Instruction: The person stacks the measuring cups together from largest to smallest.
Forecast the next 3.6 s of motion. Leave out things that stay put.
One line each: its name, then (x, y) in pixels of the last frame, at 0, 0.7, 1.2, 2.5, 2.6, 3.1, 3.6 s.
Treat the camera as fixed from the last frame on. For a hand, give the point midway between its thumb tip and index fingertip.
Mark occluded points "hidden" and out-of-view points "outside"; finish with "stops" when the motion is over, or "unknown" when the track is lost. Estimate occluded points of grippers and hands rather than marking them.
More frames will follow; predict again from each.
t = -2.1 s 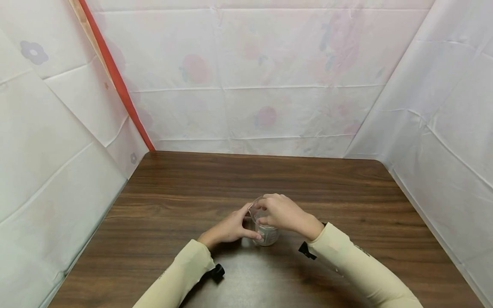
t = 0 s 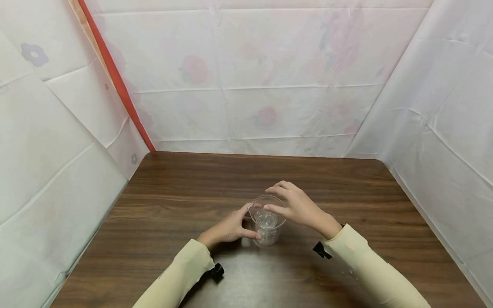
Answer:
stack of clear measuring cups: (267, 222) (267, 222) (267, 222) (265, 219) (265, 217) (266, 208) (268, 198)
left hand: (256, 222) (255, 221) (255, 218) (256, 217) (255, 216) (256, 205) (258, 195)
right hand: (258, 201) (267, 207) (268, 213) (263, 219) (263, 217) (264, 206) (266, 196)

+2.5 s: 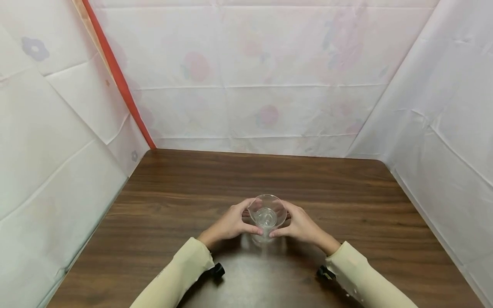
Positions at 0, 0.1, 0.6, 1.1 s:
stack of clear measuring cups: (267, 218) (266, 217) (267, 208) (269, 197)
left hand: (256, 216) (256, 215) (257, 204) (259, 194)
right hand: (264, 218) (264, 216) (265, 206) (267, 196)

